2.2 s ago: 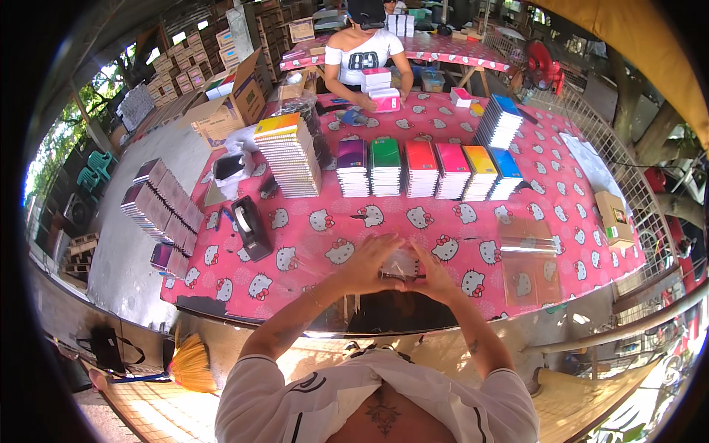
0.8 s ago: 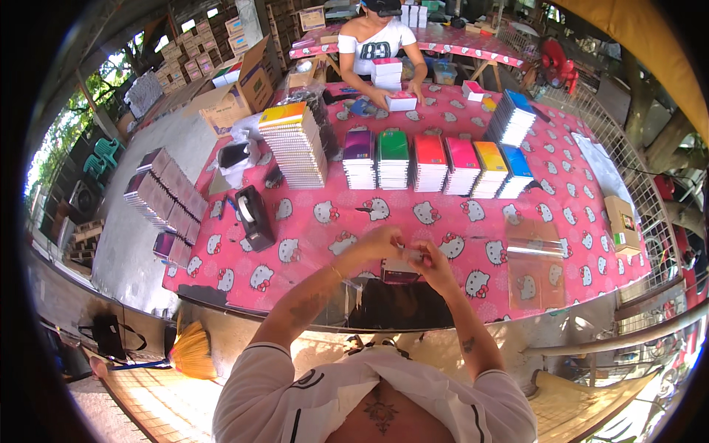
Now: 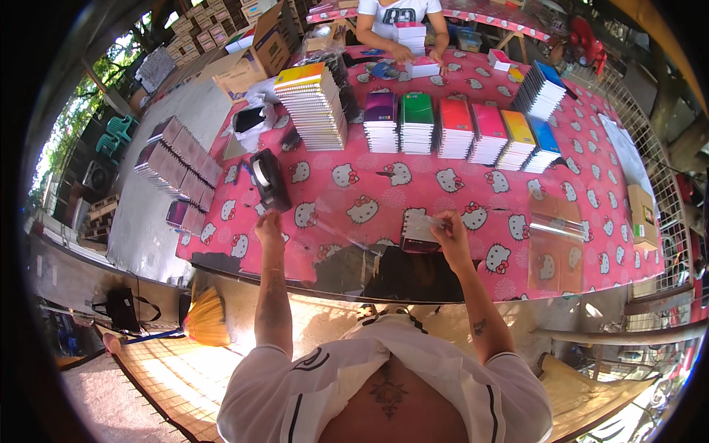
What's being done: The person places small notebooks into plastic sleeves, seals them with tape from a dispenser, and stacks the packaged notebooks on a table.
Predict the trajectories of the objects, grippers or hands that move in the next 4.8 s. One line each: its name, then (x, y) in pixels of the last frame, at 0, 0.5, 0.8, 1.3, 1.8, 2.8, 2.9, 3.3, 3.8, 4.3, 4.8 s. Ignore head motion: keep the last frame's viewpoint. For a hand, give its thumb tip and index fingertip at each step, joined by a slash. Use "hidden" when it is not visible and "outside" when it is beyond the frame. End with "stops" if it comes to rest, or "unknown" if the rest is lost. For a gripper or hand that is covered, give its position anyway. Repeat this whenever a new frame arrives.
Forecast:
wrapped pack of small notebooks with purple cover: (421, 231) (421, 234) (418, 232) (268, 228) (172, 212) (175, 216) (176, 213) (174, 215) (171, 208) stops
left hand: (267, 209)/(267, 207) (421, 217)/(419, 206) (413, 207)/(415, 203) (275, 231)/(254, 214) (168, 212)/(174, 216) (174, 216)/(175, 223) (174, 214)/(175, 224) (168, 230)/(180, 215) (191, 213)/(186, 216) (359, 236)/(356, 203) (512, 147)/(516, 133)
right hand: (432, 227)/(437, 218) (430, 228)/(437, 216) (431, 226)/(438, 208) (390, 233)/(400, 209) (383, 253)/(399, 228) (388, 254)/(401, 229) (388, 254)/(401, 228) (386, 255)/(399, 229) (392, 248)/(401, 219) (460, 226)/(475, 202) (548, 157)/(548, 145)

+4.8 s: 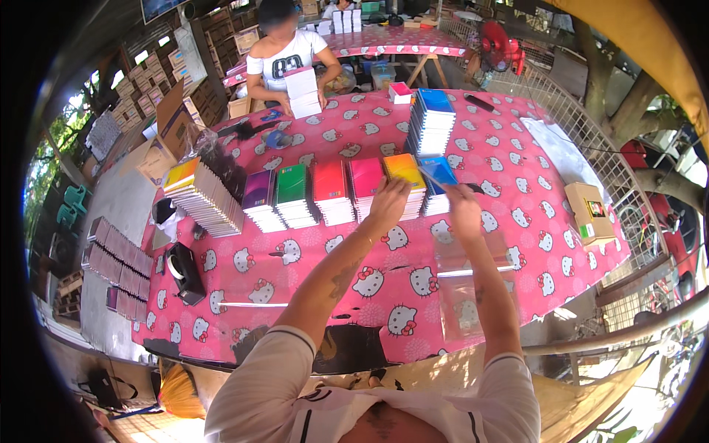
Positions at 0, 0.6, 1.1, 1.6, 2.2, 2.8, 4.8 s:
bundle of small assorted-color spiral notebooks: (436, 174) (387, 297) stops
left hand: (408, 198)/(410, 182) (350, 280)/(354, 268) (324, 207)/(329, 193) (315, 226)/(314, 203) (399, 263)/(385, 263) (391, 195)/(388, 175) (254, 187)/(253, 179)
right hand: (453, 198)/(451, 185) (414, 281)/(401, 276) (393, 221)/(390, 208) (363, 214)/(357, 198) (432, 242)/(431, 221) (442, 199)/(441, 178) (465, 204)/(465, 197)

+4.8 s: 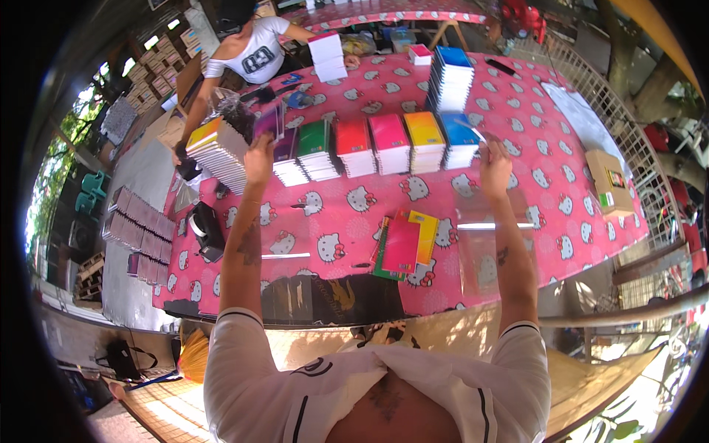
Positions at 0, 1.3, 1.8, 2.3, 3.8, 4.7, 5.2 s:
bundle of small assorted-color spiral notebooks: (403, 244) (357, 281) (362, 278) (367, 283) (275, 257) stops
clear plastic wrapping sheet: (279, 255) (279, 255) (279, 255) (279, 255) (281, 274) (283, 268) (275, 271)
left hand: (268, 143)/(266, 135) (356, 304)/(349, 268) (364, 298)/(354, 257) (374, 307)/(365, 256) (266, 304)/(264, 298) (247, 253)/(261, 255) (252, 287)/(253, 282)
right hand: (479, 153)/(479, 146) (390, 293)/(395, 253) (351, 296)/(373, 262) (355, 290)/(372, 262) (305, 296)/(304, 290) (306, 261)/(309, 259) (301, 288)/(300, 283)

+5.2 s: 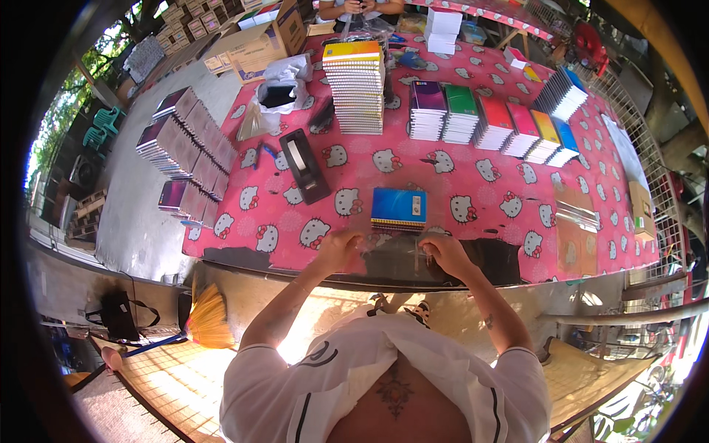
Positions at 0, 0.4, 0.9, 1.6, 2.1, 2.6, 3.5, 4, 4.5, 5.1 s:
clear plastic wrapping sheet: (395, 225) (388, 213) (399, 198) (408, 203) (404, 208) (398, 209) (400, 206) (393, 210) (402, 201) (400, 198)
left hand: (356, 241)/(359, 235) (356, 191)/(355, 188) (395, 170)/(394, 169) (393, 198)/(397, 193) (396, 219)/(399, 204) (354, 218)/(347, 201) (397, 205)/(389, 209) (402, 235)/(393, 224) (337, 197)/(333, 188) (308, 199)/(305, 200)
right hand: (426, 246)/(425, 241) (381, 242)/(387, 219) (380, 239)/(385, 218) (378, 241)/(383, 217) (393, 236)/(400, 207) (406, 230)/(406, 210) (403, 233)/(404, 217) (395, 209)/(397, 193) (422, 190)/(416, 169) (390, 216)/(388, 194)

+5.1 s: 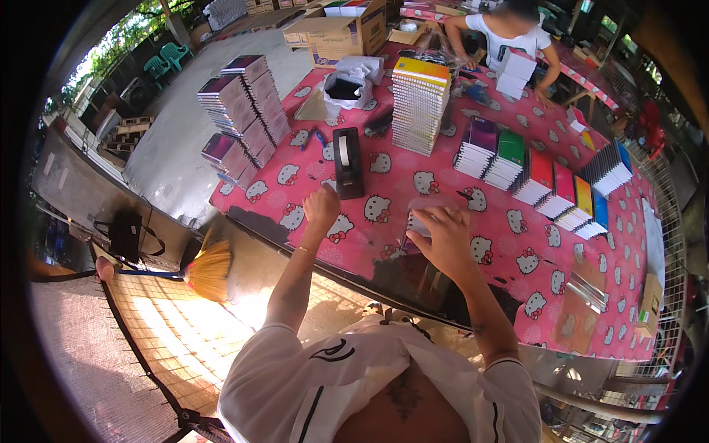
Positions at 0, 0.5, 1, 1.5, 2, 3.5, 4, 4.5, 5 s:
clear plastic wrapping sheet: (427, 221) (424, 224) (428, 224) (424, 228) (426, 228) (422, 229) (420, 232) (434, 234) (425, 231)
left hand: (343, 194)/(340, 194) (408, 209)/(412, 205) (437, 214)/(442, 191) (414, 239)/(421, 217) (423, 216)/(421, 203) (423, 212)/(419, 216) (438, 238)/(434, 201) (416, 222)/(417, 207) (351, 185)/(352, 186)
right hand: (412, 234)/(417, 214) (450, 217)/(455, 205) (429, 227)/(436, 206) (430, 242)/(433, 223) (430, 224)/(439, 202) (434, 220)/(442, 207) (419, 251)/(394, 243) (443, 234)/(448, 215) (410, 238)/(421, 220)

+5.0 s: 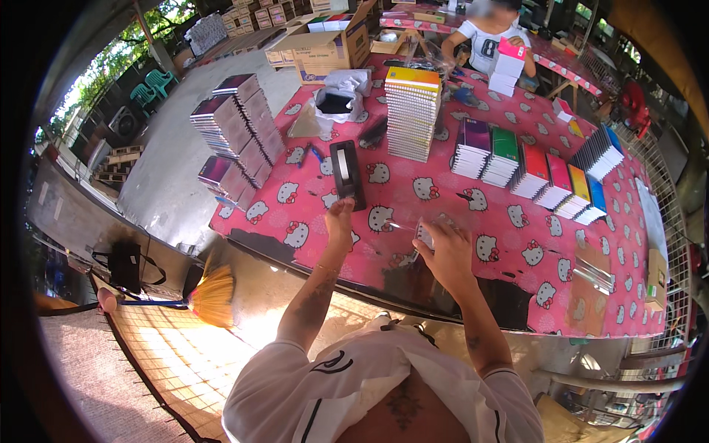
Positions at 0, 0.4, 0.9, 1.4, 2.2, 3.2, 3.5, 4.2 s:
left hand: (350, 198)/(351, 199) (399, 224)/(403, 218) (427, 226)/(436, 224) (442, 220)/(442, 188) (426, 241)/(430, 233) (339, 203)/(339, 204) (398, 216)/(392, 213) (418, 214)/(424, 201)
right hand: (417, 243)/(426, 224) (414, 244)/(423, 225) (434, 266)/(441, 240) (427, 261)/(432, 236) (433, 251)/(442, 227) (436, 235)/(443, 219) (435, 237)/(444, 219) (436, 239)/(439, 223)

